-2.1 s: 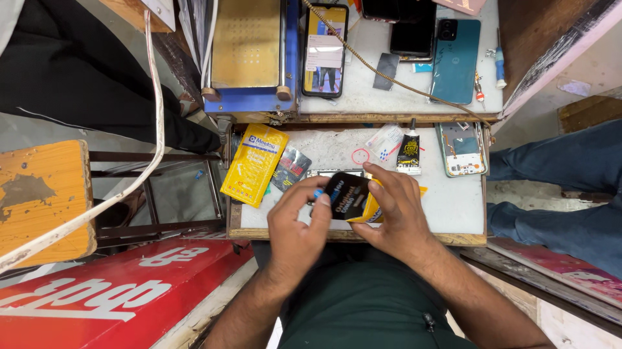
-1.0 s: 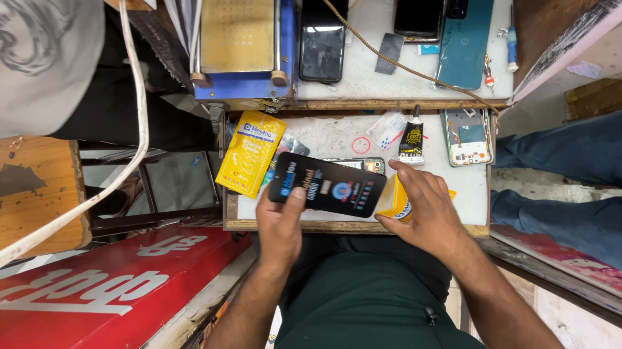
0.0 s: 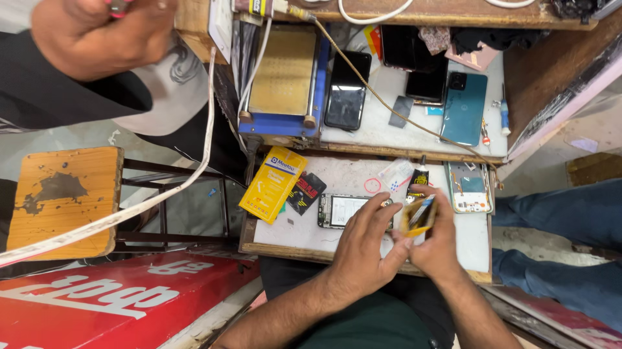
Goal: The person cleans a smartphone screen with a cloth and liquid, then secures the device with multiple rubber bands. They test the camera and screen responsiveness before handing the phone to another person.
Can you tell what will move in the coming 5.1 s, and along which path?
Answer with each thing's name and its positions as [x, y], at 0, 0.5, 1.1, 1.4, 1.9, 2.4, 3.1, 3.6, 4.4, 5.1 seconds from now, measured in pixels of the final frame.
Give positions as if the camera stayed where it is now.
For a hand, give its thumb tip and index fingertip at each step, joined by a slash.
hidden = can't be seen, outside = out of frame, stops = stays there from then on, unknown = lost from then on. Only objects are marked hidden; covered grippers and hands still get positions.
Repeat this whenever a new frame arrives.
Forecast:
yellow Meetoo packet: [416, 219] [420, 222] [459, 124] [466, 97] [470, 103] stops
smartphone wrapped in rubber bands: hidden outside outside outside outside [434, 65] [546, 227] [584, 217] [549, 224] [537, 249]
left hand: [405, 242]/[396, 206] [407, 266]/[397, 215] [374, 238]/[367, 209] [345, 233]/[343, 219] [340, 235]/[342, 227] [329, 220]/[332, 208] [464, 184]/[528, 213] [505, 241]/[520, 182] [496, 248]/[509, 207] [478, 266]/[503, 230]
right hand: [393, 232]/[426, 188] [440, 221]/[452, 180] [474, 124]/[474, 108] [444, 129]/[472, 92] outside [594, 11]/outside outside outside outside outside/[577, 218]

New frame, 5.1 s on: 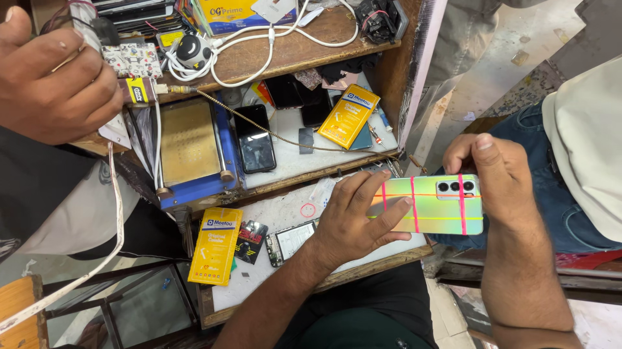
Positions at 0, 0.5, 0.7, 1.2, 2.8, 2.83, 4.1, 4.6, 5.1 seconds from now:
smartphone wrapped in rubber bands: [425, 205] [425, 205] [387, 174] [353, 173] outside outside outside outside outside
left hand: [412, 239]/[411, 201] [411, 240]/[407, 202] [360, 200]/[383, 175] [320, 178]/[367, 171] outside outside outside outside outside/[551, 10]
right hand: [486, 138]/[455, 171] [488, 136]/[461, 170] [535, 132]/[483, 149] [415, 155]/[408, 149] [412, 127]/[409, 132] [415, 120]/[411, 124] outside outside [360, 120]/[363, 111]

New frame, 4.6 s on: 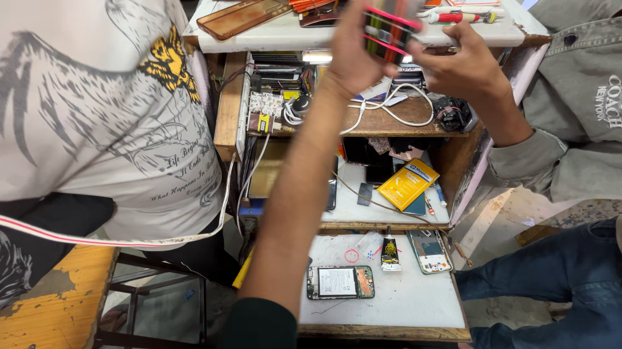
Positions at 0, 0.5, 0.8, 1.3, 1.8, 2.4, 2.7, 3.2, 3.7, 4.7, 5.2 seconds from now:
smartphone wrapped in rubber bands: [392, 26] outside outside outside outside outside outside [455, 124] [306, 122] [255, 164] hidden
left hand: outside/[404, 2] [560, 104]/[610, 137] [570, 113]/outside [591, 132]/outside [597, 145]/outside [592, 146]/outside [573, 146]/outside [409, 126]/[453, 134] [283, 137]/[321, 126] [209, 158]/[240, 138] [300, 222]/[300, 226]
right hand: [442, 44]/[430, 37] [417, 188]/[421, 181] outside outside outside outside outside [402, 348]/[400, 348] [422, 301]/[415, 298] outside [400, 308]/[394, 301]

